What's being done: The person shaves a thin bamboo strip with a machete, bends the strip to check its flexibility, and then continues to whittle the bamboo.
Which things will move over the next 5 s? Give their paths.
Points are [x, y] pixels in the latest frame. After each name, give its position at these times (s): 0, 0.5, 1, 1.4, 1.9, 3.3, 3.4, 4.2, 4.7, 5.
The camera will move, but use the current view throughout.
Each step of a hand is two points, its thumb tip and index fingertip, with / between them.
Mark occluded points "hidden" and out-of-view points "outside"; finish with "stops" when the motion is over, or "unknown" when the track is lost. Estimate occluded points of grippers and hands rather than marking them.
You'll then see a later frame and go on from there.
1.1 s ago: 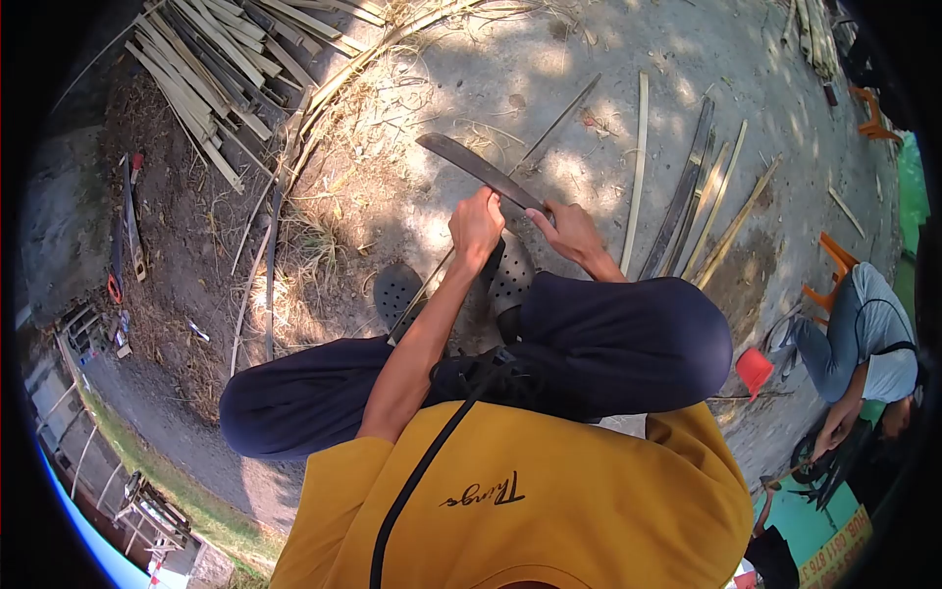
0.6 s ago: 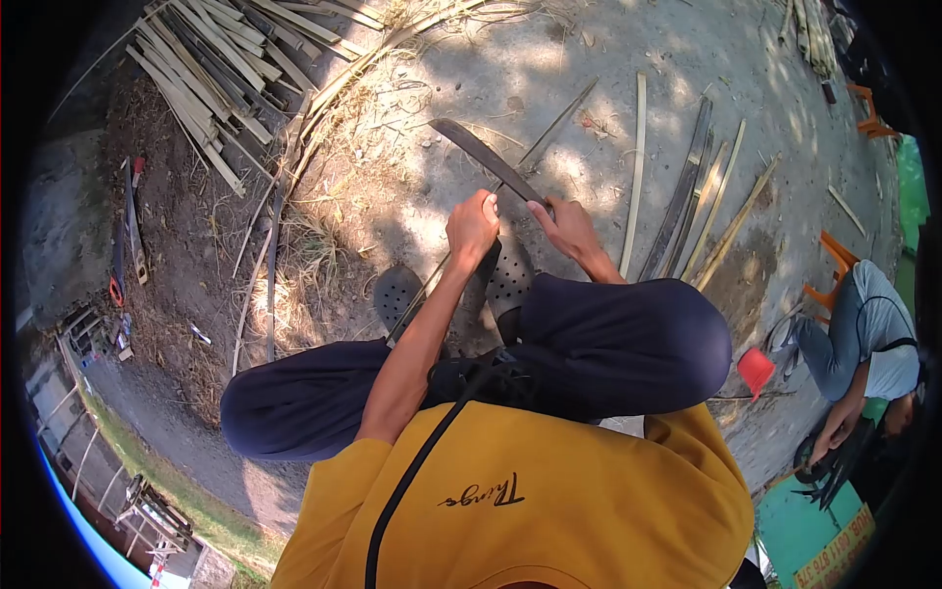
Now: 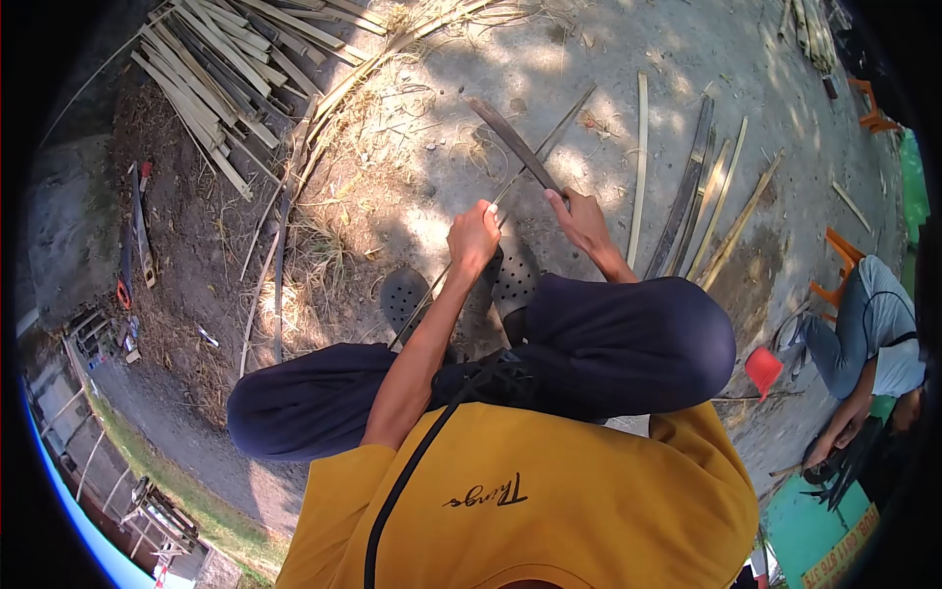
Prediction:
machete: [523, 152] [579, 111] [559, 131] [499, 161] [499, 161] [510, 153] [497, 162] [506, 157] [512, 155] [514, 157]
thin bamboo strip: [489, 208] [464, 181] [442, 146] [480, 188] [487, 194] [496, 195] [496, 194] [494, 195] stops
left hand: [492, 199]/[490, 209] [468, 177]/[468, 183] [461, 130]/[455, 130] [491, 180]/[490, 186] [496, 184]/[493, 190] [503, 188]/[498, 194] [503, 187]/[497, 193] [503, 190]/[494, 201] [495, 191]/[490, 198] [491, 194]/[489, 198]
right hand: [546, 188]/[561, 201] [582, 157]/[579, 177] [576, 198]/[582, 180] [532, 208]/[540, 202] [533, 196]/[545, 201] [540, 188]/[550, 191] [535, 196]/[548, 198] [540, 193]/[552, 193] stops

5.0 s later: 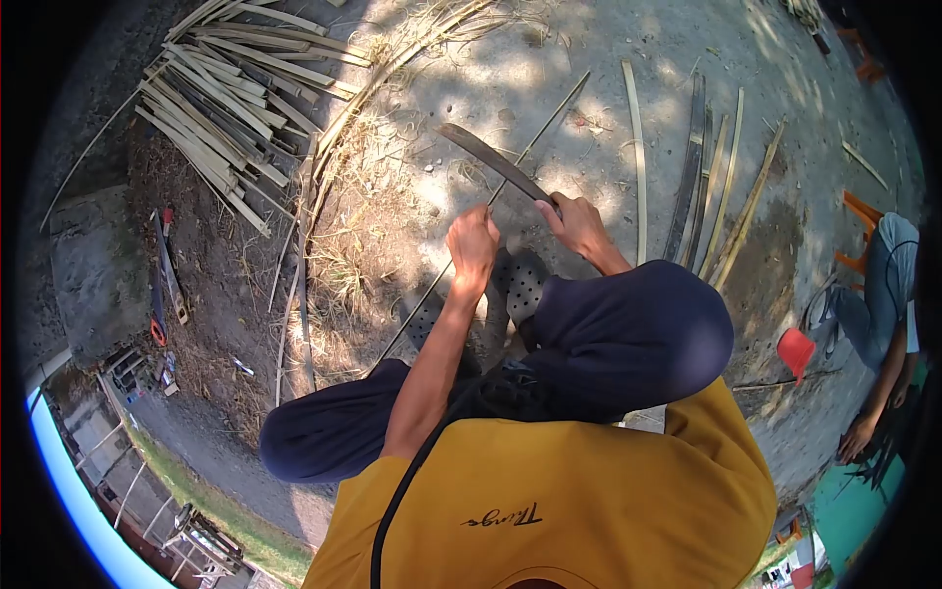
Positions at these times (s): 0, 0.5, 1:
machete: [505, 168] [496, 178] [529, 134]
right hand: [536, 199]/[551, 202] [539, 203]/[555, 209] [558, 171]/[569, 178]

